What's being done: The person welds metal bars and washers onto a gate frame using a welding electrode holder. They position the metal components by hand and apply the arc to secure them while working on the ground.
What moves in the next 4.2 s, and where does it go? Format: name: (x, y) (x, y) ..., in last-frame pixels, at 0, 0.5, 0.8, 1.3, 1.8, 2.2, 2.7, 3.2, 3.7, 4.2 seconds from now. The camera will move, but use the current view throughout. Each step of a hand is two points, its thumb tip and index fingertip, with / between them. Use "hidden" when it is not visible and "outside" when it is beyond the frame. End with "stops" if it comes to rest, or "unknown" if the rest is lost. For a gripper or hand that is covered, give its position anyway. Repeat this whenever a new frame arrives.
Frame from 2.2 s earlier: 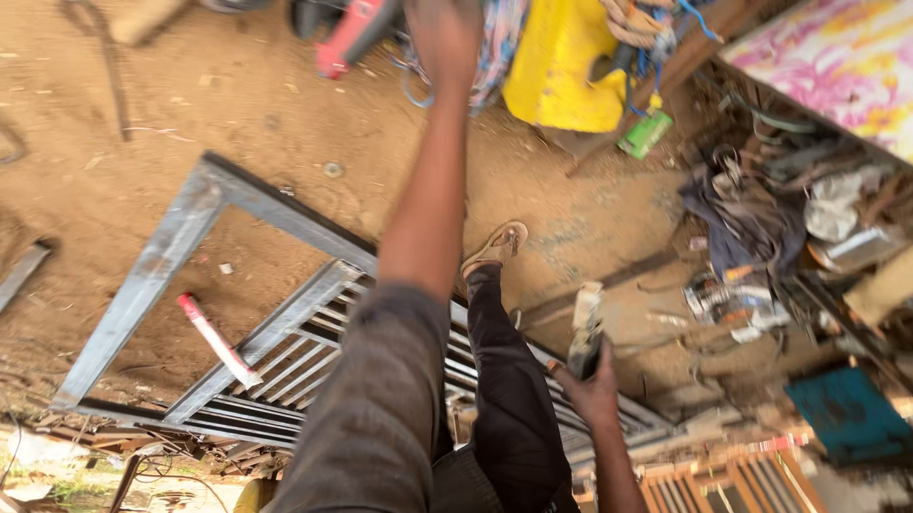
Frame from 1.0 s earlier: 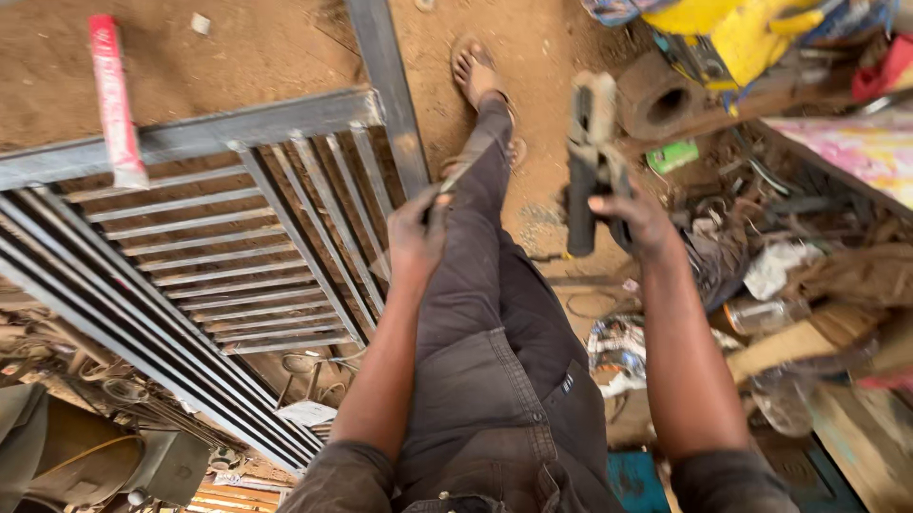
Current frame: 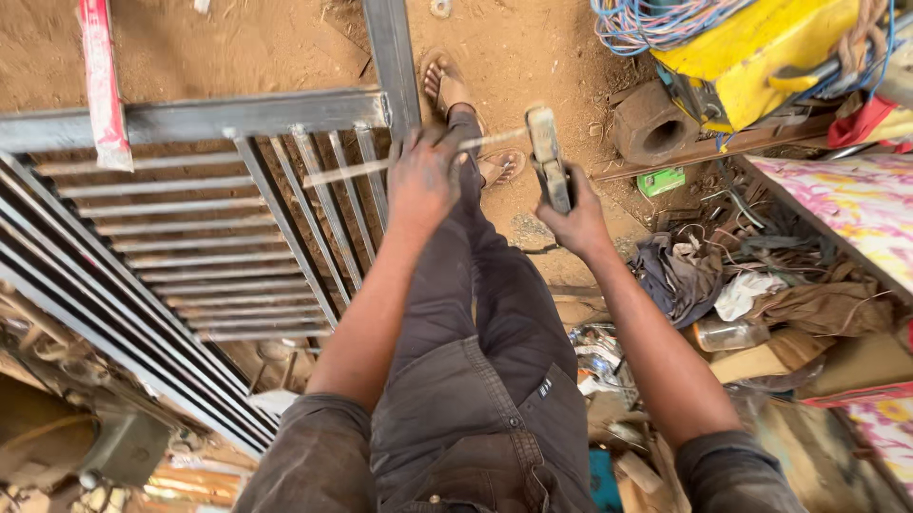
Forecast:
welding electrode holder: (548, 160) (586, 121) (559, 57) (518, 35) (505, 11) (507, 13) stops
thin welding electrode rod: (414, 157) (490, 24) outside outside outside outside outside stops
left hand: (459, 158)/(457, 132) (479, 197)/(474, 168) (497, 174)/(487, 141) (486, 102)/(503, 108) (475, 92)/(483, 84) (479, 93)/(482, 78) (486, 95)/(490, 86) stops
right hand: (543, 203)/(559, 167) (552, 157)/(594, 111) (511, 122)/(568, 50) (484, 97)/(533, 27) (470, 83)/(515, 16) (472, 79)/(514, 15) (472, 80)/(513, 13) (474, 79)/(514, 13) (477, 81)/(519, 14) (477, 82)/(521, 18)

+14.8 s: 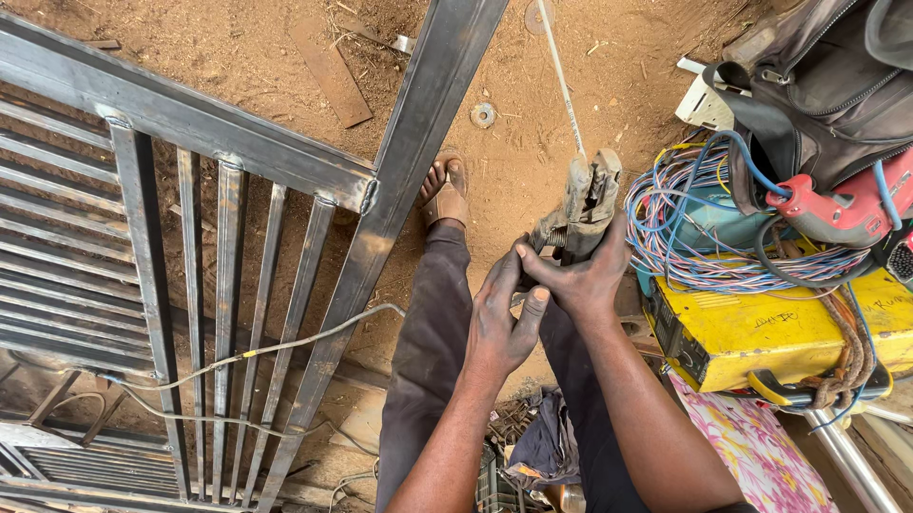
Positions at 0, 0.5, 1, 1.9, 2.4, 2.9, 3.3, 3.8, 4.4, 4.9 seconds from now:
welding electrode holder: (586, 209) (593, 208) (556, 212) (588, 212) stops
thin welding electrode rod: (562, 78) (566, 74) (534, 81) (564, 76) (568, 78) (567, 80) (558, 76) stops
left hand: (549, 288)/(517, 242) (552, 291)/(519, 242) (520, 282)/(509, 238) (551, 295)/(516, 247) stops

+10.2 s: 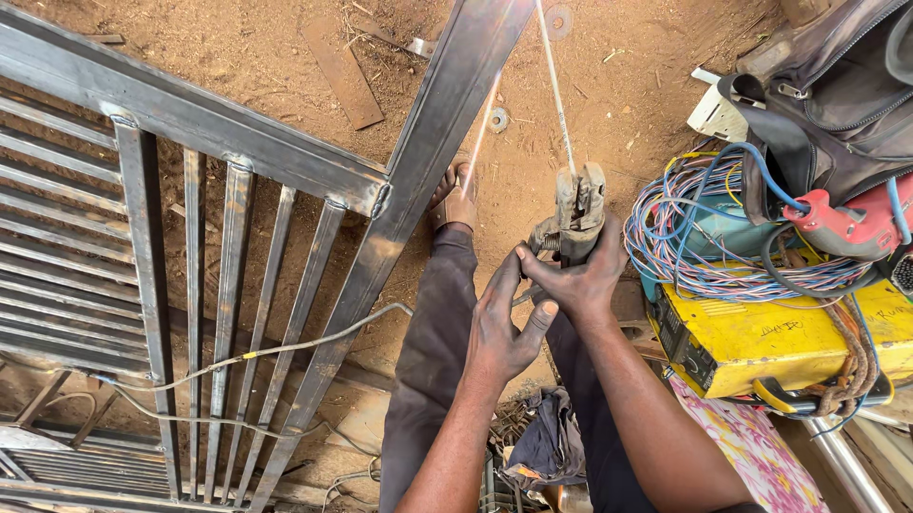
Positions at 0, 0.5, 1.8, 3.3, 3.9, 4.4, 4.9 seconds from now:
thin welding electrode rod: (555, 87) (555, 89) (552, 88) (547, 89) (548, 87) (549, 87) (532, 89)

